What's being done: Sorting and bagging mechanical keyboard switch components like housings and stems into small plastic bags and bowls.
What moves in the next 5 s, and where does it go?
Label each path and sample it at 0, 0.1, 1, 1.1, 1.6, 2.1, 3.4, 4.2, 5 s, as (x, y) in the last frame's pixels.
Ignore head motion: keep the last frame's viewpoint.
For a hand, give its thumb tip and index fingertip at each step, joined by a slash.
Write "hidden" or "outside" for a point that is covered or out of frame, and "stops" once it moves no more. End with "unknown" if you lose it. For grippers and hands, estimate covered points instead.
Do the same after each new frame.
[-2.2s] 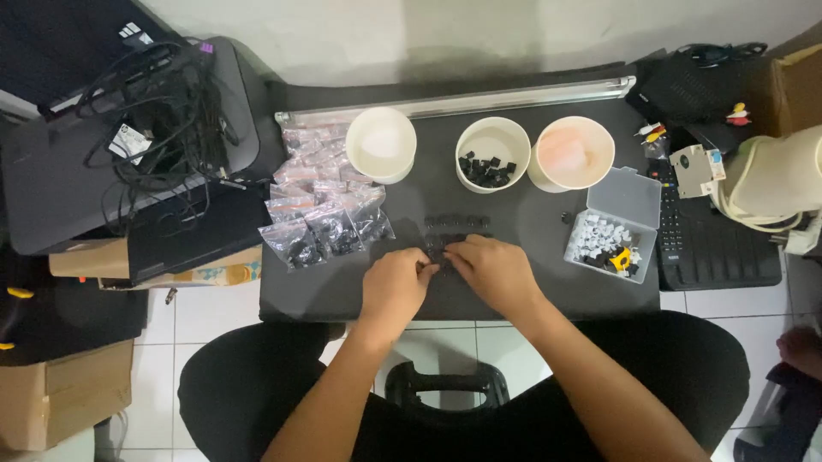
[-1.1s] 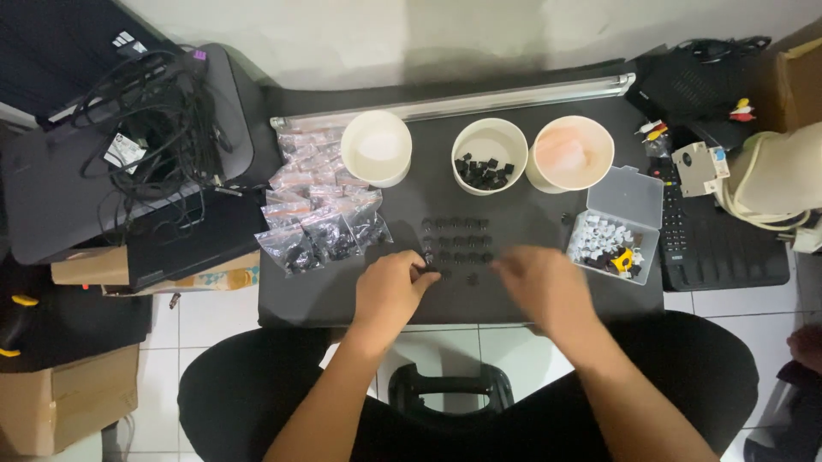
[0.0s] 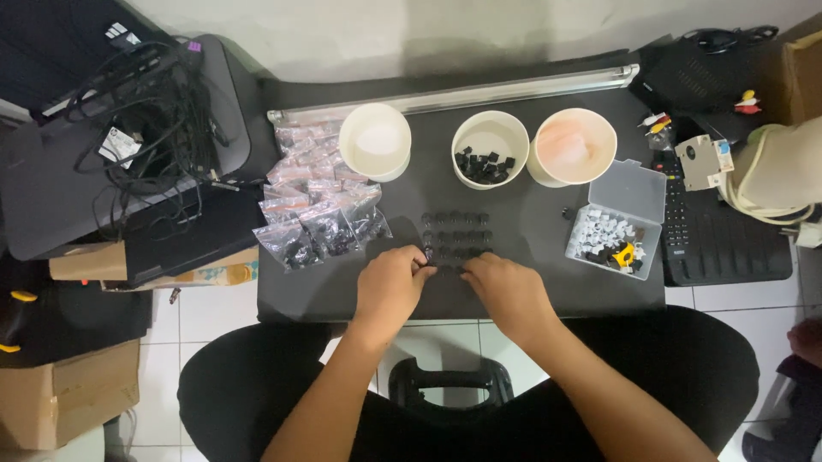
black switch housing: (568, 213) (568, 213) (543, 228) (540, 230) (526, 238) (510, 258) (468, 267) (468, 267) hidden
left hand: (428, 270)/(423, 263) (429, 270)/(423, 262) (431, 268)/(421, 260) (433, 267)/(421, 259) (430, 269)/(420, 262) (431, 271)/(420, 263) (428, 263)/(413, 256) (427, 259)/(413, 251) (466, 258)/(465, 255)
right hand: (472, 276)/(473, 274) (473, 277)/(475, 275) (559, 219)/(577, 207) (556, 225)/(567, 228) (534, 253)/(530, 246) (515, 269)/(515, 261) (493, 169)/(489, 164) (463, 156)/(464, 149) (476, 270)/(468, 246)

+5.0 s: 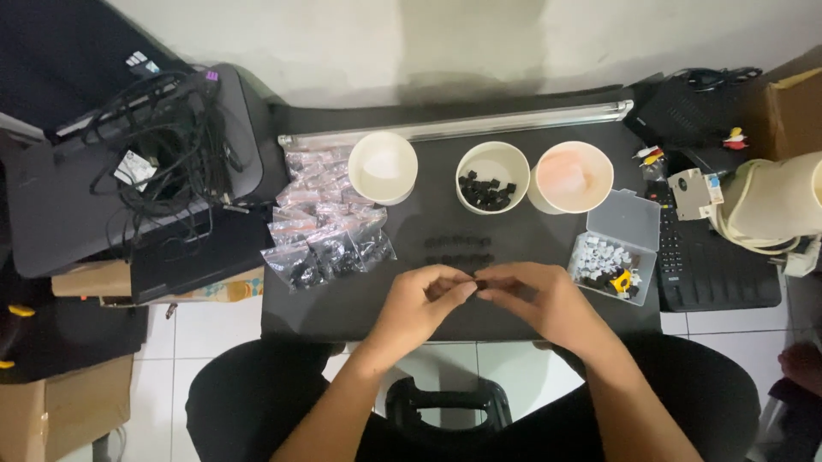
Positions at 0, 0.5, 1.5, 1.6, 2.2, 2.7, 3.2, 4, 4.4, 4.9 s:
small clear zip bag: hidden hidden hidden hidden hidden hidden hidden (580, 167) (583, 180) (470, 276)
left hand: (472, 284)/(470, 280) (471, 287)/(470, 285) (469, 285)/(469, 288) (468, 285)/(469, 286) (462, 281)/(462, 276) (462, 280)/(459, 277) (514, 253)/(513, 251) (561, 166)/(549, 185) (556, 207)/(550, 203) (453, 282)/(454, 279)
right hand: (481, 295)/(473, 272) (486, 297)/(479, 276) (481, 289)/(476, 279) (481, 290)/(476, 278) (498, 303)/(490, 298) (497, 300)/(491, 297) (581, 195)/(586, 194) (607, 198)/(606, 194) (617, 195)/(616, 187) (485, 280)/(469, 263)

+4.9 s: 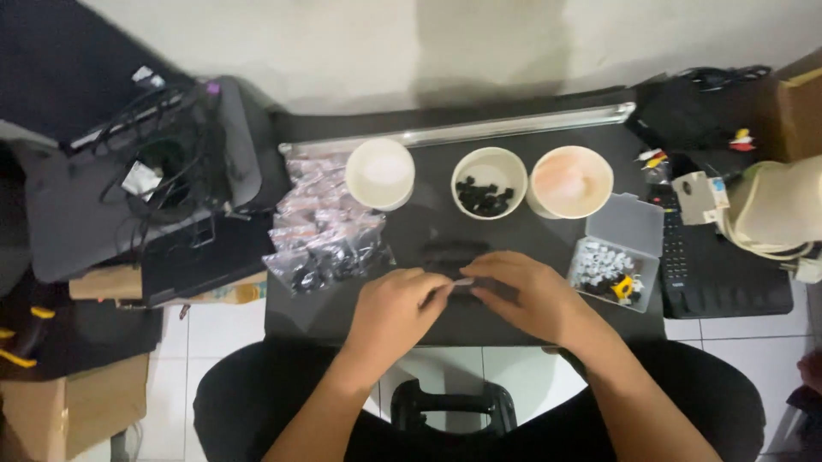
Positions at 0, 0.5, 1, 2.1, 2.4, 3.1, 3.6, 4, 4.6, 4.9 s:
small clear zip bag: (462, 284) (461, 285) (445, 294) (434, 277) (444, 284) (453, 301) (449, 292) (452, 287) (448, 294) (457, 277)
left hand: (446, 289)/(447, 286) (454, 278)/(452, 258) (457, 283)/(445, 277) (417, 259)/(437, 257) (432, 258)/(443, 260) (472, 312)/(461, 284) (449, 278)/(445, 269) (448, 283)/(427, 273) (450, 285)/(434, 283) (452, 288)/(445, 269)
right hand: (477, 288)/(461, 271) (470, 278)/(460, 271) (463, 274)/(458, 266) (462, 258)/(466, 237) (470, 265)/(468, 255) (461, 283)/(462, 262) (454, 276)/(458, 256) (472, 270)/(464, 264) (464, 277)/(459, 272) (464, 283)/(465, 260)

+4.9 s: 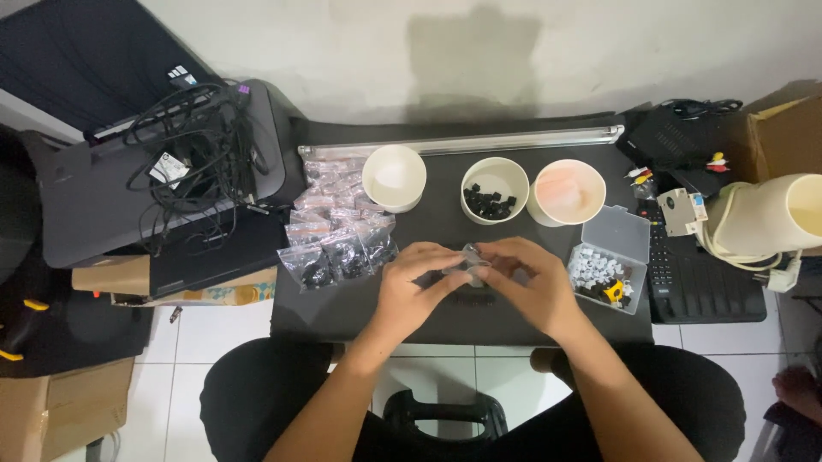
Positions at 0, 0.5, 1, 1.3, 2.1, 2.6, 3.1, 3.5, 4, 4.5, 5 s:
small clear zip bag: (471, 266) (462, 273) (474, 285) (465, 272) (461, 268) stops
left hand: (467, 275)/(462, 257) (485, 305)/(467, 242) (487, 327)/(463, 231) (480, 293)/(463, 230) (474, 285)/(460, 245) (477, 294)/(458, 249) (477, 295)/(463, 256) (477, 295)/(464, 253) (476, 291)/(462, 249) stops
right hand: (478, 272)/(478, 251) (480, 276)/(475, 262) (490, 273)/(484, 258) (481, 278)/(476, 262) (500, 250)/(490, 245) (497, 268)/(496, 266) (497, 265)/(501, 263) (496, 267)/(498, 262) (485, 273)/(484, 267) (497, 256)/(496, 248) (495, 249)/(494, 242)

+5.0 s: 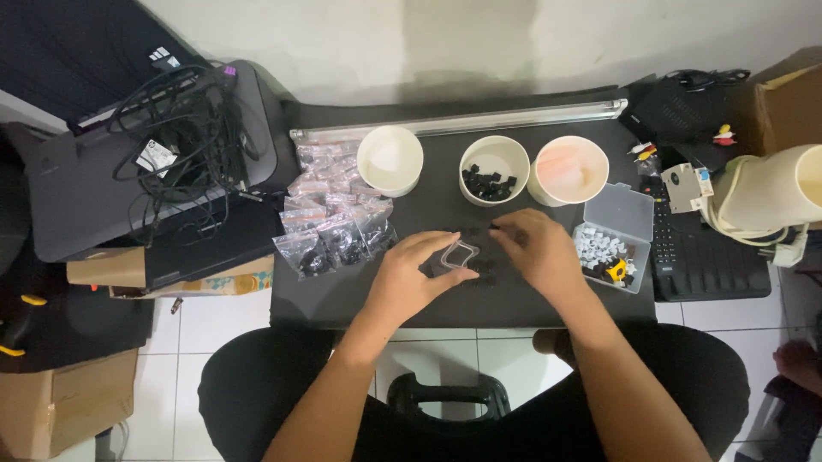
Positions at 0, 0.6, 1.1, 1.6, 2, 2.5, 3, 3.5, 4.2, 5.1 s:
small clear zip bag: (456, 257) (454, 256) (448, 250) (447, 253) (448, 254) (449, 255) (449, 255) (451, 256) (446, 253) (424, 242)
black switch housing: (493, 227) (465, 236) hidden hidden hidden hidden hidden hidden hidden hidden
black switch housing: hidden hidden hidden (476, 245) (480, 245) (493, 261) (496, 239) (464, 243) hidden hidden
left hand: (470, 274)/(458, 234) (465, 275)/(454, 234) (461, 269)/(448, 227) (458, 272)/(447, 231) (458, 272)/(448, 232) (459, 273)/(450, 234) (459, 274)/(450, 234) (462, 277)/(452, 237) (458, 272)/(447, 233) (440, 260)/(424, 221)
right hand: (495, 232)/(494, 225) (475, 253)/(475, 233) (495, 231)/(493, 222) (483, 251)/(483, 245) (485, 247)/(486, 242) (495, 265)/(497, 257) (506, 247)/(504, 238) (476, 248)/(472, 242) (505, 251)/(506, 246) (480, 234)/(478, 231)

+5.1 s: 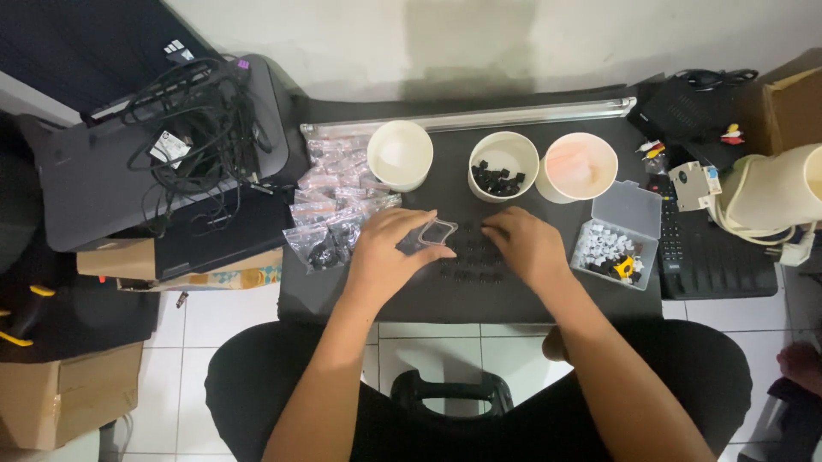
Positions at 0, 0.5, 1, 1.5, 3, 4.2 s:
small clear zip bag: (434, 235) (445, 242) (437, 242) (441, 248) (441, 253) (432, 245)
left hand: (450, 253)/(435, 214) (460, 261)/(449, 221) (452, 261)/(438, 221) (456, 267)/(446, 228) (455, 271)/(444, 234) (447, 265)/(432, 224)

